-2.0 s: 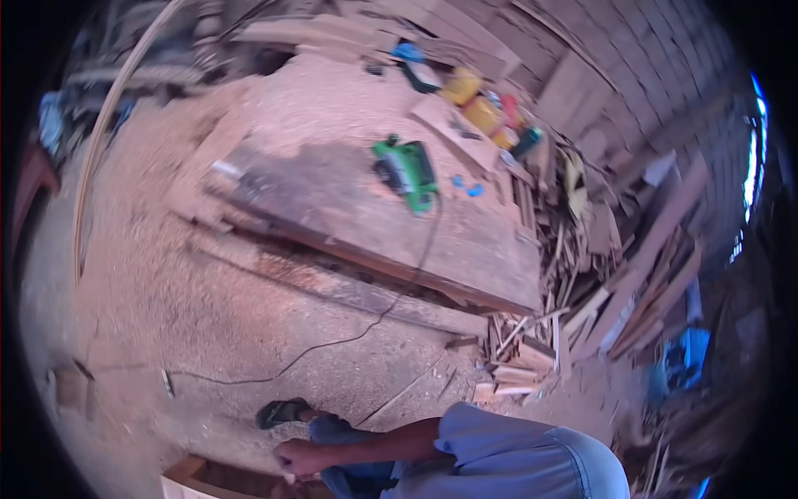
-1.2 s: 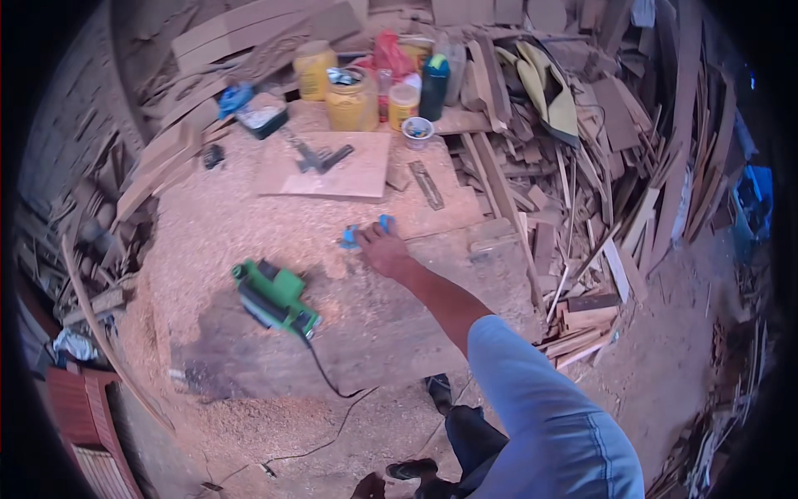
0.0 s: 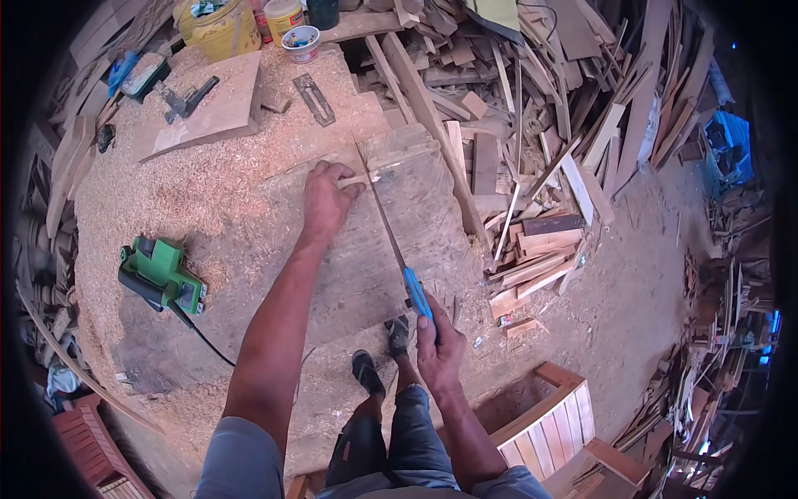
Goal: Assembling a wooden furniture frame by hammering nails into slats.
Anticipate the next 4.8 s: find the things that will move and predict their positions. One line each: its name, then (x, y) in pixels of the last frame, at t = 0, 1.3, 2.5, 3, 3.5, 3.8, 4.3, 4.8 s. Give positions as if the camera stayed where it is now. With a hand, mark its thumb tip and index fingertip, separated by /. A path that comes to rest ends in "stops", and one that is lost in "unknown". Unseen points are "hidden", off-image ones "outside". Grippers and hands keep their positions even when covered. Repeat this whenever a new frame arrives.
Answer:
blue-handled handsaw: (399, 256) (394, 223) (334, 213) (266, 336) (266, 336) hidden hidden hidden
thin small wooden strip: (357, 180) hidden hidden hidden outside outside outside (376, 497)
left hand: (359, 188)/(351, 175) (361, 182)/(339, 153) (349, 280)/(345, 263) (313, 458)/(308, 450) outside outside/(387, 498) outside outside
right hand: (421, 316)/(427, 293) (407, 292)/(414, 272) (408, 272)/(409, 239) (301, 381)/(278, 375) outside outside outside outside

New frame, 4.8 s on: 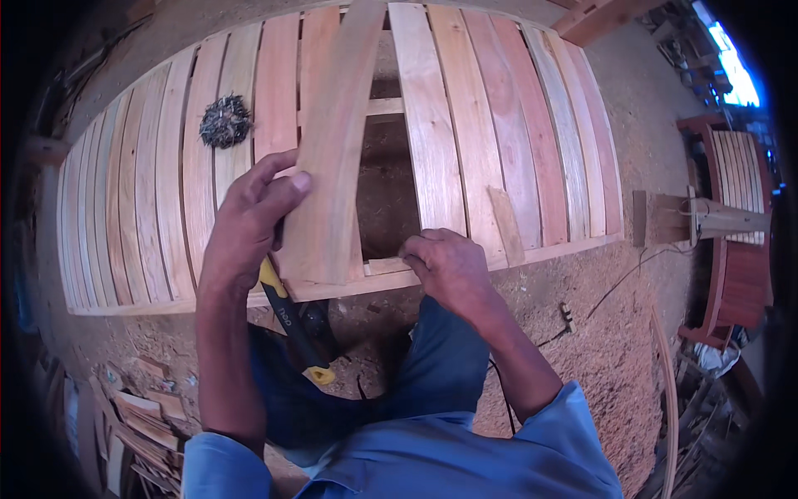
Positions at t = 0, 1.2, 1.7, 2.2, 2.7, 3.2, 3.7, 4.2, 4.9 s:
grey-brown wooden slat: (334, 143) (375, 131) (373, 134) (368, 111) (359, 102) (359, 110) (365, 109) (364, 116) (359, 122)
left hand: (304, 169)/(306, 163) (366, 205)/(347, 180) (369, 213)/(344, 188) (397, 161)/(355, 131) (395, 157)/(357, 132) (395, 152)/(352, 126) (400, 153)/(356, 126) (399, 159)/(360, 133) (393, 163)/(363, 126)
right hand: (410, 260)/(410, 256) (407, 235)/(404, 209) (403, 227)/(404, 198) (411, 217)/(408, 205) (405, 222)/(406, 204) (419, 271)/(418, 261) (427, 278)/(429, 270) (418, 268)/(422, 263) (412, 268)/(414, 261)

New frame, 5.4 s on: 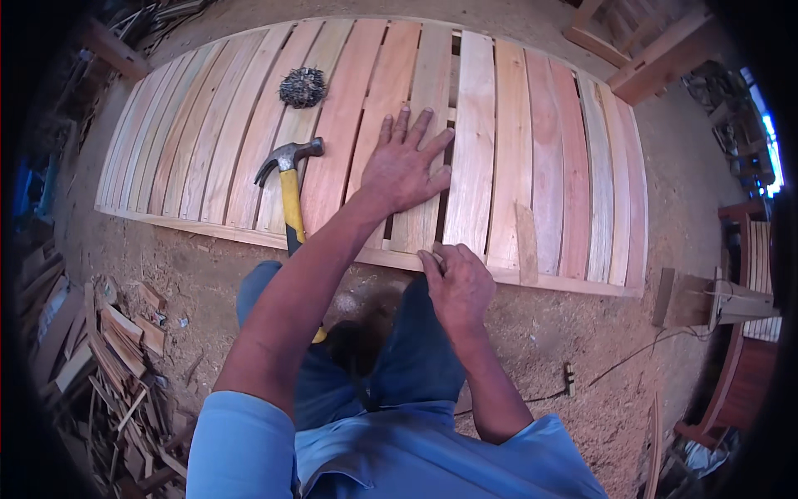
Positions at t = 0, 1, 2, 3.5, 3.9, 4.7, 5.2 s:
yellow and black claw hammer: (293, 212) (293, 212) (287, 317) (409, 379) (408, 369) (414, 374) (415, 383)
left hand: (447, 171)/(447, 128) (443, 170)/(445, 128) (440, 166)/(444, 124) (293, 69)/(297, 67) (307, 84)/(304, 80) (298, 70)/(303, 63) (301, 64)/(305, 62)
right hand: (424, 256)/(437, 250) (423, 254)/(434, 253) (302, 339)/(305, 309) (400, 396)/(410, 397) (401, 385)/(411, 394) (404, 388)/(414, 395) (403, 388)/(414, 400)

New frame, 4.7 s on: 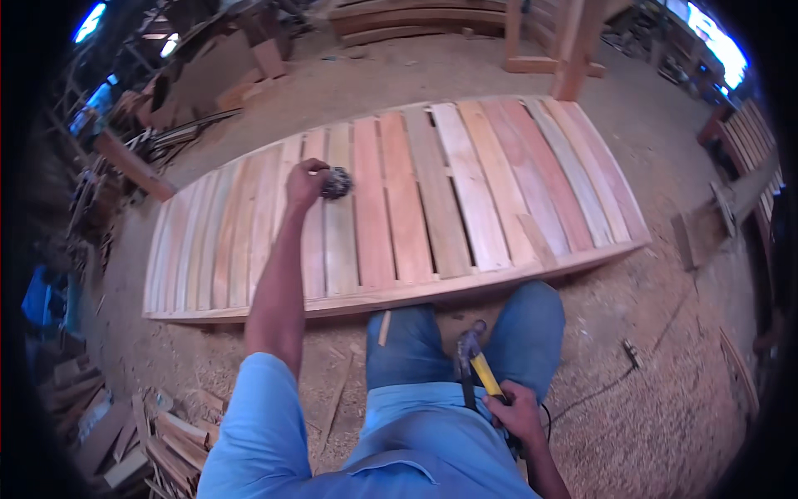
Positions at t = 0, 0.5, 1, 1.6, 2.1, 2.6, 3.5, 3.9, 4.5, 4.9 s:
yellow and black claw hammer: (487, 378) (491, 385) (517, 378) (507, 305) (488, 292) (482, 293) (517, 314) (505, 311) stops
small metal nail: hidden (330, 168) (393, 214) (454, 266) (452, 273) (452, 273) hidden hidden hidden hidden
left hand: (324, 173)/(325, 167) (327, 167)/(328, 165) (390, 219)/(393, 210) (448, 276)/(451, 270) (445, 279)/(447, 273) (444, 280)/(448, 274) (465, 212)/(438, 182) stops
right hand: (483, 400)/(493, 405) (482, 400)/(495, 409) (494, 394)/(503, 383) (505, 324)/(517, 283) (492, 314)/(492, 281) (488, 317)/(487, 282) (515, 310)/(528, 284) (500, 312)/(512, 286) stops

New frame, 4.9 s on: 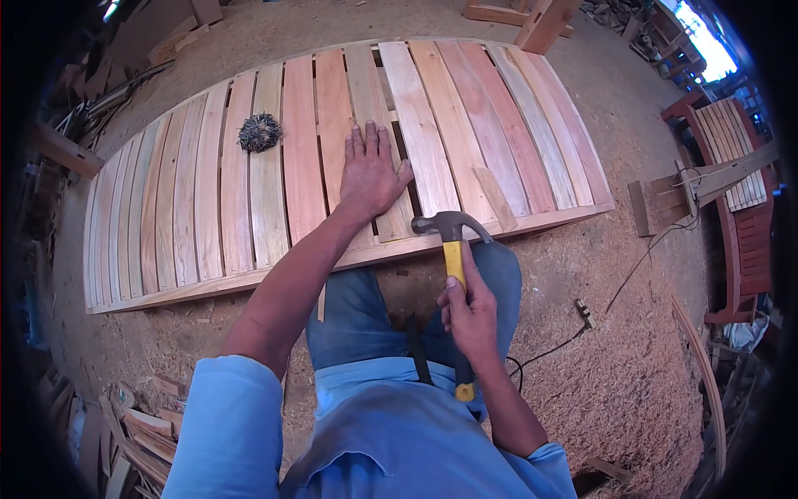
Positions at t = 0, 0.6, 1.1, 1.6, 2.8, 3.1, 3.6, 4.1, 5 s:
yellow and black claw hammer: (455, 272) (435, 261) (529, 298) (418, 266) (489, 232) (482, 201) (479, 238) (477, 263) (517, 297)
left hand: (407, 162)/(379, 126) (415, 168)/(388, 129) (411, 169)/(387, 130) (407, 169)/(385, 132) (414, 179)/(411, 144) (413, 181)/(409, 147) (408, 178)/(405, 146) (415, 179)/(411, 143) (412, 212)/(449, 180)
right hand: (450, 281)/(461, 245) (439, 284)/(442, 246) (498, 296)/(494, 291) (426, 301)/(429, 263) (533, 315)/(535, 276) (534, 265)/(547, 246) (501, 183)/(510, 184) (484, 351)/(480, 325) (496, 317)/(500, 323)

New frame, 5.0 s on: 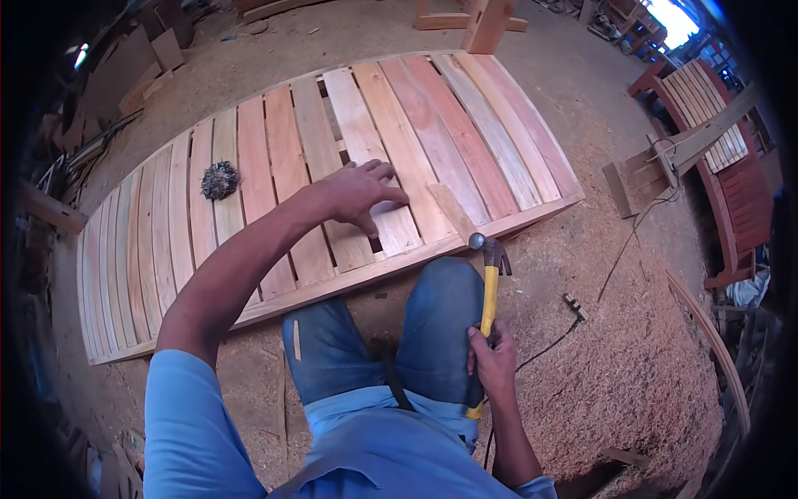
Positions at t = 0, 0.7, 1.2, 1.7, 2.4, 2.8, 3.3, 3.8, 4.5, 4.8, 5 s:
yellow and black claw hammer: (489, 306) (487, 304) (487, 306) (463, 284) (448, 281) (516, 266) (467, 229) (472, 240) (502, 214) (519, 200) (521, 201)
short flat wooden offcut: (453, 212) (453, 212) (453, 212) (453, 212) (453, 212) (455, 220) (263, 221) (254, 238) stops
left hand: (371, 238)/(404, 201) (365, 235)/(404, 211) (366, 236)/(404, 215) (367, 238)/(405, 215) (370, 238)/(404, 215) (440, 204)/(452, 184) (255, 238)/(239, 225) (445, 167)/(431, 137) (419, 166)/(418, 148) (411, 169)/(411, 153) (415, 154)/(423, 150)
right hand: (470, 329)/(476, 334) (469, 327)/(479, 335) (467, 332)/(478, 343) (457, 314)/(477, 273) (450, 318)/(460, 276) (508, 304)/(531, 266) (476, 250)/(468, 217) (480, 264)/(476, 233) (524, 159)/(529, 148) (464, 142)/(476, 142) (528, 270)/(536, 229)

